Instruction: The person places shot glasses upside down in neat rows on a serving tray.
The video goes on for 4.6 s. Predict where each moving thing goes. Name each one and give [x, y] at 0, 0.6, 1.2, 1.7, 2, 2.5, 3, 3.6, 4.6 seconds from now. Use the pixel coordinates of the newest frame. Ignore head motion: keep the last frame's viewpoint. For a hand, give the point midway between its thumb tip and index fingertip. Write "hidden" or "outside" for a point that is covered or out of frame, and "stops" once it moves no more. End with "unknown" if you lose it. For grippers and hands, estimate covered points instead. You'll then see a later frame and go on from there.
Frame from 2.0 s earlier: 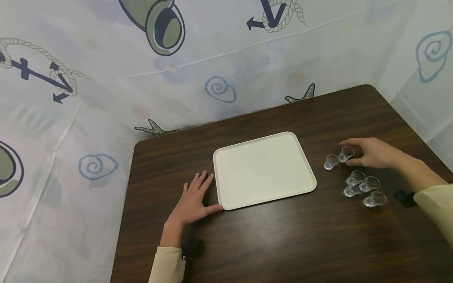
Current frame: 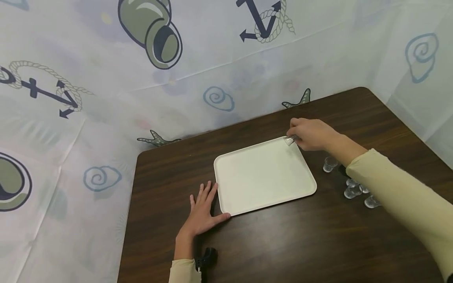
clear shot glass: [330, 164] [330, 164] [330, 164] [330, 164] [330, 164] [330, 164] [331, 164] [331, 162] [330, 141]
right hand: [286, 140] [281, 147] [282, 149] [279, 149] [278, 143] [323, 148] [324, 167] [324, 166] [324, 145]

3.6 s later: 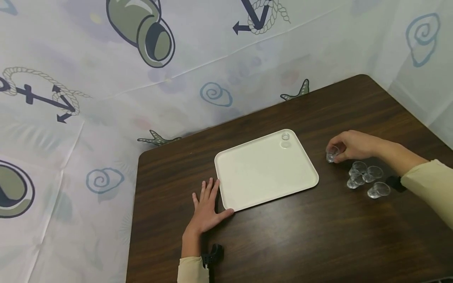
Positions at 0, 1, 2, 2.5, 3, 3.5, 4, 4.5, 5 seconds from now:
clear shot glass: [332, 154] [330, 133] [294, 148] hidden hidden hidden hidden [292, 150] [292, 150]
right hand: [324, 158] [323, 137] [291, 144] [290, 149] [288, 150] [288, 152] [284, 151] [290, 145] [342, 150]

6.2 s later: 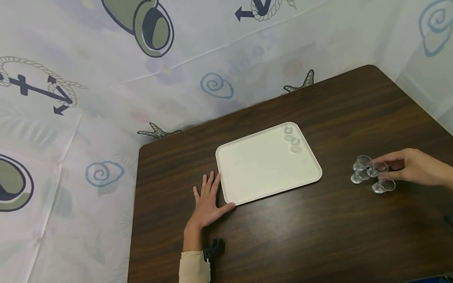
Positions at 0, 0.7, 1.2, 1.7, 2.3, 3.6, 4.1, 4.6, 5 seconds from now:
clear shot glass: [378, 169] [386, 155] [390, 120] [342, 133] [308, 155] [302, 161] [305, 158] stops
right hand: [370, 170] [379, 157] [380, 124] [335, 135] [306, 152] [301, 158] [299, 157] [315, 149] [346, 150]

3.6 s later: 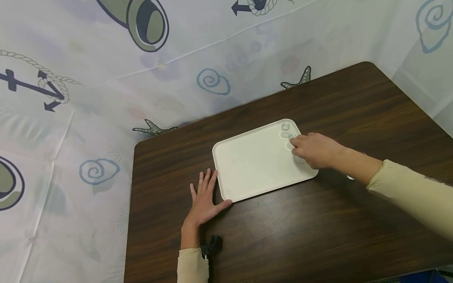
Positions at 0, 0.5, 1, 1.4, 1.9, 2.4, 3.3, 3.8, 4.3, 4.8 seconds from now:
clear shot glass: [377, 182] [377, 182] [377, 182] [377, 182] [377, 182] [377, 182] [395, 174] [389, 136] [317, 139] [279, 143]
right hand: [298, 156] [296, 154] [312, 146] [342, 147] [377, 165] [369, 184] [383, 176] [380, 138] [309, 142] [277, 142]

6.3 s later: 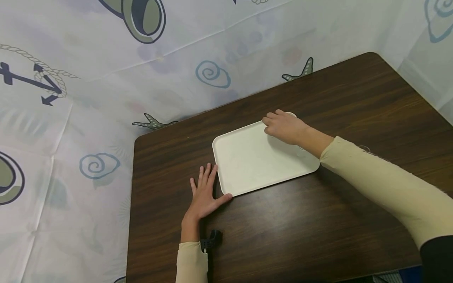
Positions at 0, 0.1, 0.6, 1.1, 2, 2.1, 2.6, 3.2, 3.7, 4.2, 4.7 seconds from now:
clear shot glass: [361, 153] [361, 153] [361, 153] [361, 153] [361, 153] [361, 153] [361, 153] [359, 153] [364, 129] [338, 122] [299, 126]
right hand: [269, 132] [269, 132] [264, 127] [275, 119] [354, 139] [355, 144] [351, 156] [350, 155] [355, 134] [334, 125] [294, 127]

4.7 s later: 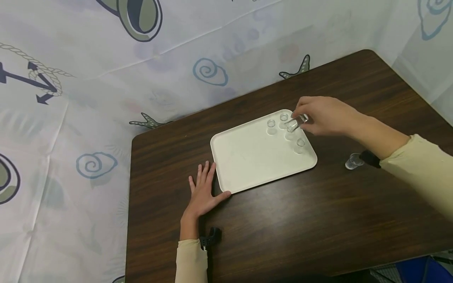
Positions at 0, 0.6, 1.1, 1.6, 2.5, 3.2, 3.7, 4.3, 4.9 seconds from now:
clear shot glass: [297, 123] [278, 139] hidden hidden hidden [279, 137] stops
clear shot glass: [355, 161] [355, 161] [355, 161] [355, 161] [355, 161] [355, 161] [355, 161] [354, 163] [359, 151]
right hand: [292, 124] [278, 134] [276, 135] [274, 136] [272, 136] [335, 125] [356, 162] [344, 166] [350, 153]

